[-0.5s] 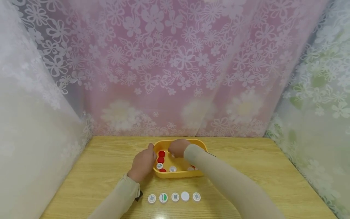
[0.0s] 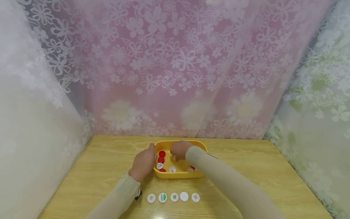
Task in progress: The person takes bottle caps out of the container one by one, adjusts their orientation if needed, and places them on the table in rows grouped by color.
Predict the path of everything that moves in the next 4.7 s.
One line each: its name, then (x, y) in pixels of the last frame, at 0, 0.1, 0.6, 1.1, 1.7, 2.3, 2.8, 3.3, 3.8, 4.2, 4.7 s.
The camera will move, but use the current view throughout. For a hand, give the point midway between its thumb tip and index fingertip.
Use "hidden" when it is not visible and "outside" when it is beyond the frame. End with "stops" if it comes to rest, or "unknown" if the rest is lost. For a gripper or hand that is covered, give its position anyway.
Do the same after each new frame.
white bottle cap with red logo: (174, 157) (175, 158) (175, 158) (174, 158) (175, 156) (161, 200) outside (152, 217) (151, 215) stops
right hand: (180, 159) (180, 159) (180, 159) (180, 159) (180, 156) (164, 200) outside outside (154, 218) (171, 179) (202, 162)

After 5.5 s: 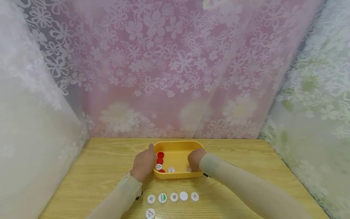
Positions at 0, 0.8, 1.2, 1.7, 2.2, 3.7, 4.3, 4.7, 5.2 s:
white bottle cap with QR code: hidden hidden hidden hidden (184, 154) (162, 214) stops
right hand: (197, 168) (195, 164) (193, 163) (191, 161) (186, 156) (167, 217) (176, 167) (175, 165) (175, 168)

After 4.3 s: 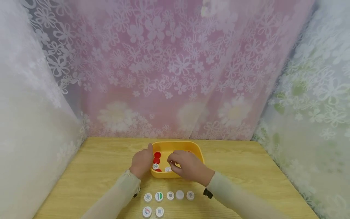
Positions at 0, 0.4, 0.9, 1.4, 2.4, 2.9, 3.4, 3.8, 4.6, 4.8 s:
white bottle cap with QR code: (168, 170) (168, 170) hidden hidden hidden (169, 158) (173, 208) (173, 215) (171, 211) (171, 211)
right hand: (172, 166) (171, 165) (171, 168) (171, 168) (169, 167) (171, 161) (175, 209) (175, 217) (176, 215) (177, 214)

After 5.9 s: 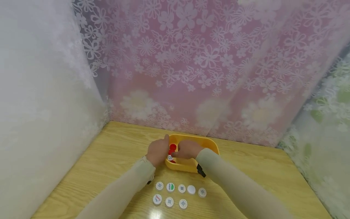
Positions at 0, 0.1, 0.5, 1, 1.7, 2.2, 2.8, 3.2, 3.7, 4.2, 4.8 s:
white bottle cap with green lettering: (170, 158) (171, 159) (177, 159) (184, 159) (186, 159) (187, 158) (189, 151) (198, 193) (193, 204) (193, 203) hidden
right hand: (181, 157) (178, 158) (177, 158) (189, 158) (190, 162) (191, 160) (192, 154) (200, 193) (196, 209) (196, 208) (187, 215)

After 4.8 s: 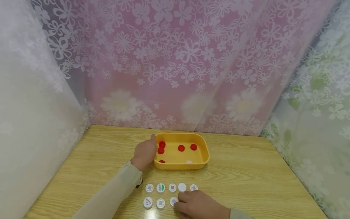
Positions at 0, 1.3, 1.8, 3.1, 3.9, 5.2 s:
red bottle cap: (162, 161) (162, 161) (162, 161) (182, 162) (198, 177) hidden
right hand: (180, 213) (183, 167) (163, 166) (182, 165) (199, 177) (162, 161)

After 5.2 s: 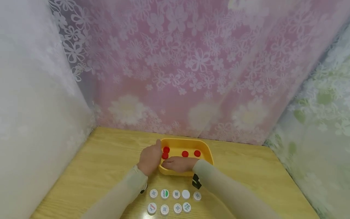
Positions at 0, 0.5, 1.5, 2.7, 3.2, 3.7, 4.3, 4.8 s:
white bottle cap with green lettering: (193, 169) (193, 169) hidden (197, 209) stops

